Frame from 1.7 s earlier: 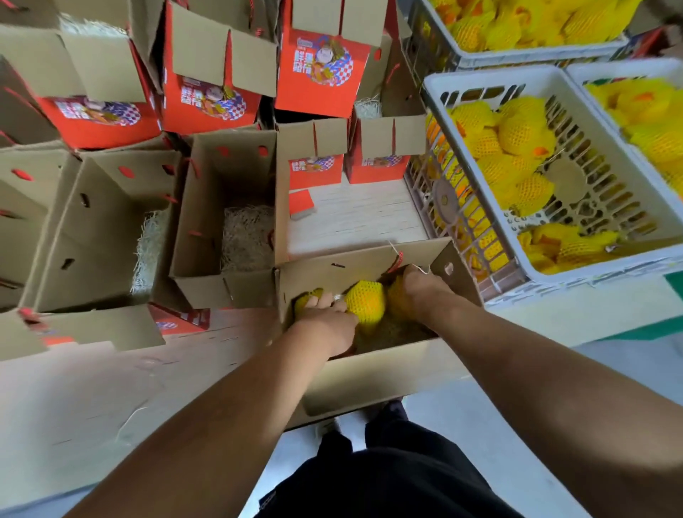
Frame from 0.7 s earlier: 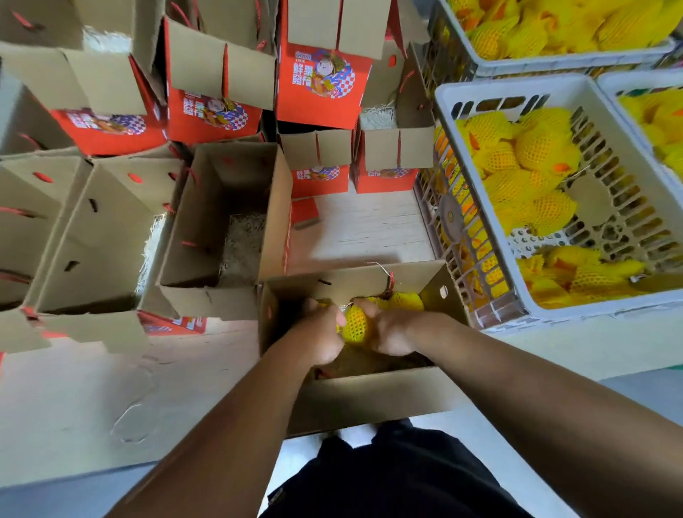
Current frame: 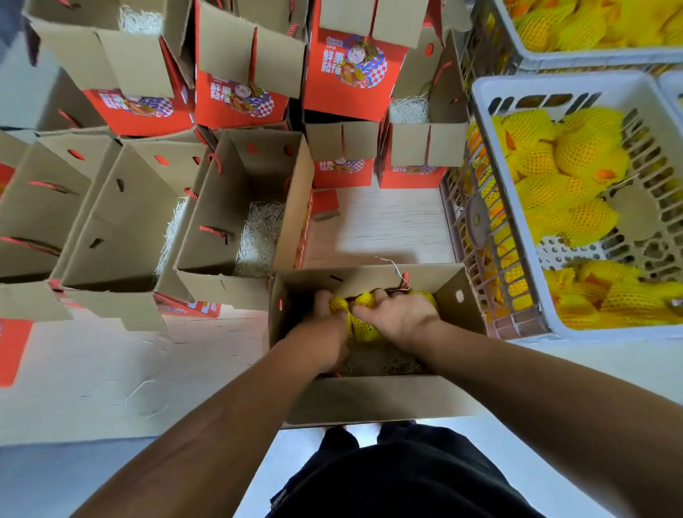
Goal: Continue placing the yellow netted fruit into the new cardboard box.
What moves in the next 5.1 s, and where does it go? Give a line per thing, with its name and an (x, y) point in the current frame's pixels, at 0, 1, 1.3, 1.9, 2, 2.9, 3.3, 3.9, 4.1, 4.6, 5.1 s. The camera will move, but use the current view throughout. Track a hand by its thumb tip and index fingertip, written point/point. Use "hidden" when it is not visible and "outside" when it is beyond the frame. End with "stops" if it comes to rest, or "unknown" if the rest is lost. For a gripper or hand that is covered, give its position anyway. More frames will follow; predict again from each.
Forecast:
yellow netted fruit: hidden hidden (633, 278) (627, 246) (629, 244) (658, 200) (422, 246) (323, 346) (329, 335) (322, 351) (322, 350)
yellow netted fruit: (544, 193) (544, 193) (544, 193) (544, 193) (549, 194) (613, 190) (476, 237) (383, 315) (383, 324) (371, 340) (368, 349)
left hand: (341, 342)/(337, 303) (595, 254)/(609, 248) (580, 258)/(576, 254) (609, 280)/(602, 219) (599, 282)/(591, 220) (636, 240)/(601, 184) (438, 266)/(405, 226) (334, 299)/(340, 293) (352, 304)/(339, 290) (360, 354)/(323, 315) (328, 349)/(327, 314)
right hand: (388, 318)/(356, 303) (601, 282)/(593, 245) (612, 321)/(594, 283) (604, 198)/(576, 221) (578, 195)/(569, 202) (598, 200)/(643, 181) (463, 234)/(468, 219) (358, 314)/(363, 312) (354, 324)/(376, 303) (356, 367)/(374, 331) (364, 351)/(391, 351)

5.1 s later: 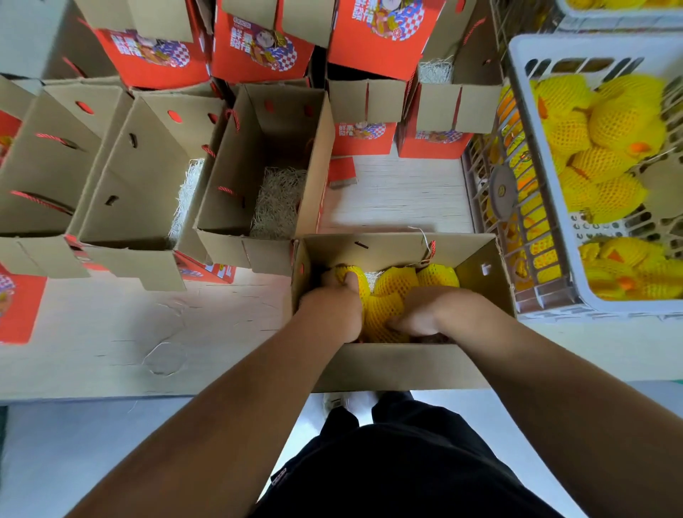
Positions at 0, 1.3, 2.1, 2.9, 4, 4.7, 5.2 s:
yellow netted fruit: (344, 315) (429, 305) (429, 305) hidden hidden hidden hidden
yellow netted fruit: hidden (629, 254) outside (463, 255) (424, 316) (432, 302) hidden
left hand: (347, 316)/(346, 281) (622, 228)/(620, 224) outside/(650, 171) (431, 225)/(445, 221) (393, 303)/(396, 299) (397, 285)/(403, 284) (529, 249)/(542, 249)
right hand: (383, 319)/(409, 320) (650, 260)/(610, 246) outside/(662, 176) (467, 236)/(441, 235) (436, 323)/(439, 321) (425, 301)/(432, 305) (551, 252)/(544, 239)

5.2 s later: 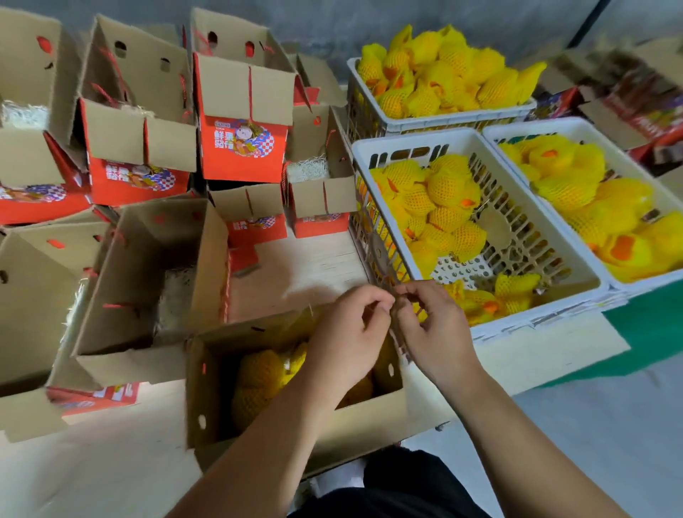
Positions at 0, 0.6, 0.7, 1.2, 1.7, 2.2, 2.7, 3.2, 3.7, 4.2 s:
yellow netted fruit: (448, 188) (445, 184) (436, 185) (435, 217) (439, 214) (439, 207) (443, 199) (338, 278) (231, 379) (248, 362)
yellow netted fruit: hidden hidden hidden (483, 179) (465, 193) (466, 193) (477, 175) (392, 255) (276, 366) (296, 370)
left hand: (383, 305)/(394, 302) (435, 218)/(431, 223) (432, 220)/(428, 225) (457, 228)/(429, 186) (459, 214)/(425, 192) (451, 206)/(422, 191) (456, 199)/(427, 181) (310, 265)/(317, 247) (238, 365)/(238, 328) (252, 379)/(257, 340)
right hand: (404, 301)/(397, 292) (450, 195)/(460, 167) (439, 200)/(449, 170) (449, 196)/(429, 233) (460, 211)/(464, 177) (477, 216)/(454, 185) (467, 207)/(465, 164) (364, 290)/(369, 235) (270, 386)/(287, 341) (294, 367)/(317, 351)

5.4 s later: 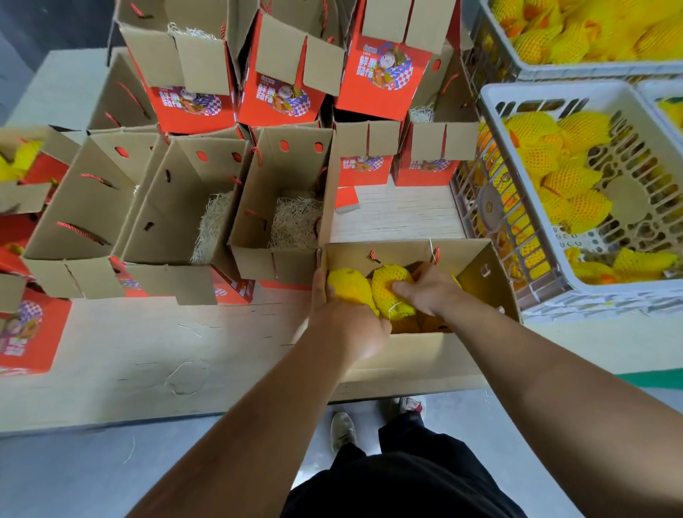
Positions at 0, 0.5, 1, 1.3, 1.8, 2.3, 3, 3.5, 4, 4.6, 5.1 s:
yellow netted fruit: (350, 290) (351, 276) (360, 278) (358, 292) (346, 283) (348, 297) stops
yellow netted fruit: hidden hidden hidden hidden hidden hidden (532, 211) (559, 195) (567, 195) (589, 170) (476, 200)
yellow netted fruit: hidden hidden hidden hidden hidden hidden (598, 184) (575, 193) (556, 200) (593, 185) (581, 178)
left hand: (380, 314)/(356, 321) (375, 310)/(380, 297) (387, 311)/(395, 305) (387, 313)/(388, 316) (402, 312)/(388, 301) (581, 195)/(582, 185) (563, 202)/(557, 182) (587, 207)/(553, 170) (572, 211)/(554, 174) (605, 184)/(572, 151) (503, 207)/(470, 183)
right hand: (389, 284)/(405, 281) (375, 294)/(407, 271) (394, 304)/(416, 268) (403, 303)/(407, 278) (412, 300)/(400, 288) (577, 195)/(560, 177) (525, 224)/(520, 207) (557, 183)/(541, 187) (533, 236)/(529, 213) (546, 224)/(550, 190) (564, 173)/(588, 170)

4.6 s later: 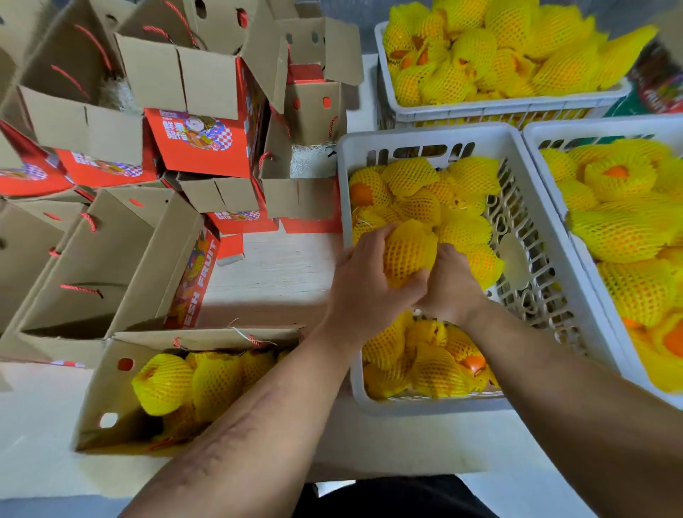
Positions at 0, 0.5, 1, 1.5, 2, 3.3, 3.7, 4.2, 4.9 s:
yellow netted fruit: (217, 385) (217, 385) (217, 385) (217, 385) (217, 385) (202, 385) (206, 377) (218, 378) (218, 378)
yellow netted fruit: (410, 252) (199, 318) (146, 380) (139, 386) (155, 397) (155, 395) (163, 384) (166, 394) (160, 412)
yellow netted fruit: (446, 256) (401, 261) (252, 383) (244, 377) (248, 375) hidden (263, 373) (248, 378) (262, 369)
left hand: (424, 271)/(394, 228) (222, 330)/(200, 294) (162, 401)/(142, 366) (183, 423)/(163, 382) (166, 427)/(148, 385) (159, 402)/(166, 369) (160, 410)/(168, 392) (189, 411)/(198, 393) (202, 408)/(221, 401)
right hand: (400, 297)/(411, 256) (374, 258)/(423, 246) (234, 375)/(285, 358) (232, 393)/(269, 357) (231, 384)/(283, 353) (199, 411)/(202, 353) (214, 377)/(216, 346) (224, 383)/(233, 370) (208, 417)/(218, 410)

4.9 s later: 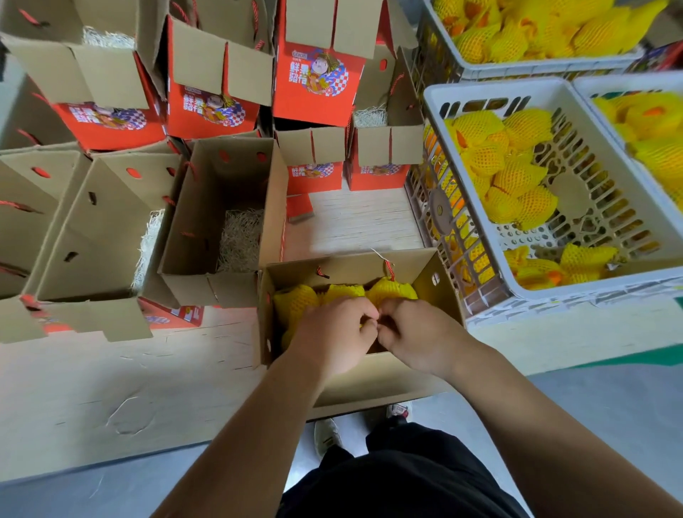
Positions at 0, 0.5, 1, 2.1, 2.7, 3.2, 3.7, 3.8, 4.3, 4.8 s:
yellow netted fruit: (587, 260) (587, 260) (577, 266) (567, 199) (569, 204) (568, 192) (562, 192) (556, 194) (568, 174) (391, 243)
yellow netted fruit: (539, 274) (539, 274) (539, 274) (539, 274) (539, 274) (539, 274) (537, 266) (538, 270) (546, 210) (437, 227)
left hand: (373, 317)/(381, 313) (530, 214)/(529, 216) (534, 219)/(525, 225) (585, 215)/(550, 182) (544, 179)/(525, 185) (584, 198)/(525, 177) (564, 220)/(527, 171) (557, 219)/(524, 185) (571, 192)/(541, 162) (387, 239)/(357, 228)
right hand: (376, 326)/(375, 323) (534, 226)/(526, 222) (571, 281)/(555, 261) (554, 206)/(536, 195) (572, 189)/(532, 202) (560, 190)/(549, 180) (531, 233)/(524, 224) (530, 255)/(524, 238) (543, 233)/(563, 195) (431, 240)/(429, 213)

